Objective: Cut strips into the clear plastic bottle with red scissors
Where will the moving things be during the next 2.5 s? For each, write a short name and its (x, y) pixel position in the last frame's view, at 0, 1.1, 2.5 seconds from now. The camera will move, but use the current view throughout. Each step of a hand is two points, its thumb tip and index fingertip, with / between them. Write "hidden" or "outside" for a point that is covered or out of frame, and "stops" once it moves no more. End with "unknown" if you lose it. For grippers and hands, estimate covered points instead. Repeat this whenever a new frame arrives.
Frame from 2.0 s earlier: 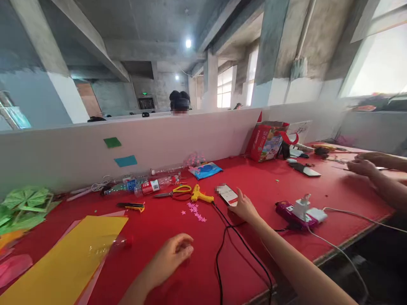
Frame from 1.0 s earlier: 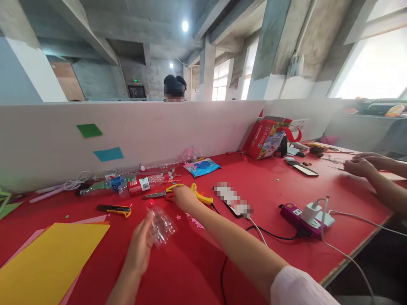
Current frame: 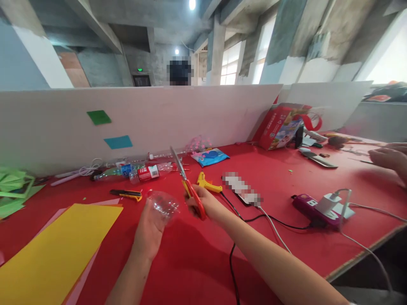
clear plastic bottle top with red cap: (163, 206) (161, 213) (131, 211)
scissors with red and yellow handles: (187, 184) (187, 201) (188, 228)
left hand: (151, 196)/(162, 195) (163, 210)/(163, 198) (121, 200)/(135, 201)
right hand: (181, 193)/(183, 199) (178, 216)/(185, 212) (181, 239)/(199, 244)

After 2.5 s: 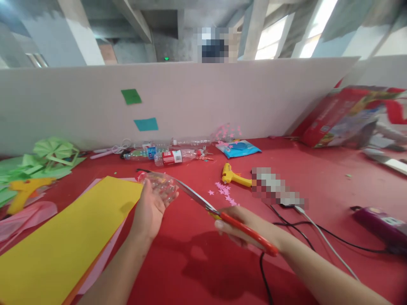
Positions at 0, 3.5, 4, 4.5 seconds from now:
clear plastic bottle top with red cap: (160, 186) hidden hidden (175, 190)
scissors with red and yellow handles: (219, 216) (210, 223) stops
right hand: (209, 226)/(227, 236) (200, 230)/(219, 246) stops

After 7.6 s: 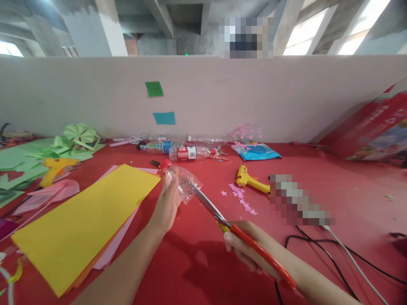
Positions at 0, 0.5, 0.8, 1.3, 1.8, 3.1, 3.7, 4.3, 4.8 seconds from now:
clear plastic bottle top with red cap: (183, 181) (182, 183) (180, 183) (181, 183) hidden (182, 182) (185, 183) (189, 186) (191, 188)
right hand: (220, 231)/(233, 251) (215, 233)/(234, 251) (216, 234)/(232, 254) (216, 233)/(230, 253) (216, 233)/(230, 253) (210, 233)/(232, 252) (210, 235)/(233, 252) (211, 232)/(232, 251) (215, 228)/(233, 250)

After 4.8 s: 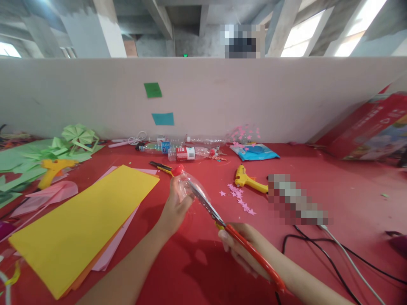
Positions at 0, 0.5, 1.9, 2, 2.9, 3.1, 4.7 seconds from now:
clear plastic bottle top with red cap: (190, 189) (192, 191) (192, 191) (183, 184) (174, 182) (177, 183) (180, 184)
left hand: (194, 190)/(188, 179) (196, 193)/(190, 180) (195, 192)/(190, 179) (184, 183)/(180, 174) (172, 179)/(173, 176) (177, 180)/(176, 175) (180, 181)/(175, 170)
right hand: (213, 229)/(231, 249) (215, 227)/(230, 248) (214, 228)/(228, 251) (213, 233)/(229, 253) (213, 239)/(240, 247) (212, 238)/(236, 250) (209, 235)/(231, 252)

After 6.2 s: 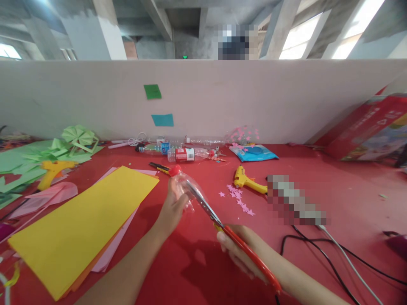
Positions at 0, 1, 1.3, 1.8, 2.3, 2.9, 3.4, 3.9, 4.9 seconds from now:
clear plastic bottle top with red cap: hidden (190, 193) (190, 193) (176, 182) (172, 182) (174, 186) (174, 185) (177, 186) (177, 187)
right hand: (210, 232)/(228, 252) (210, 229)/(231, 248) (209, 232)/(230, 250) (213, 230)/(229, 248) (215, 235)/(238, 250) (211, 240)/(240, 250) (212, 233)/(230, 253) (210, 237)/(229, 257) (210, 237)/(229, 256)

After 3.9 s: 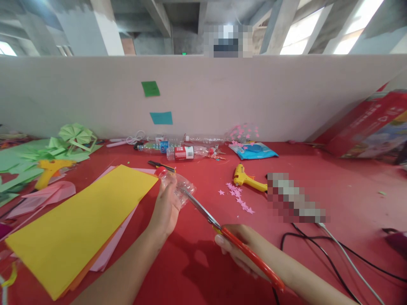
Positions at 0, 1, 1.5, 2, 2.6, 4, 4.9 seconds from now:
clear plastic bottle top with red cap: (176, 185) (176, 186) (177, 186) (177, 185) (178, 185) (186, 188) (190, 190)
left hand: (177, 178)/(175, 176) (177, 178)/(175, 177) (177, 178)/(176, 178) (178, 178)/(175, 177) (181, 181)/(177, 174) (191, 189)/(186, 179) (198, 191)/(191, 180)
right hand: (209, 236)/(228, 255) (209, 235)/(228, 254) (209, 236)/(229, 253) (209, 237)/(229, 253) (208, 235)/(227, 254) (210, 228)/(227, 250) (212, 227)/(228, 250)

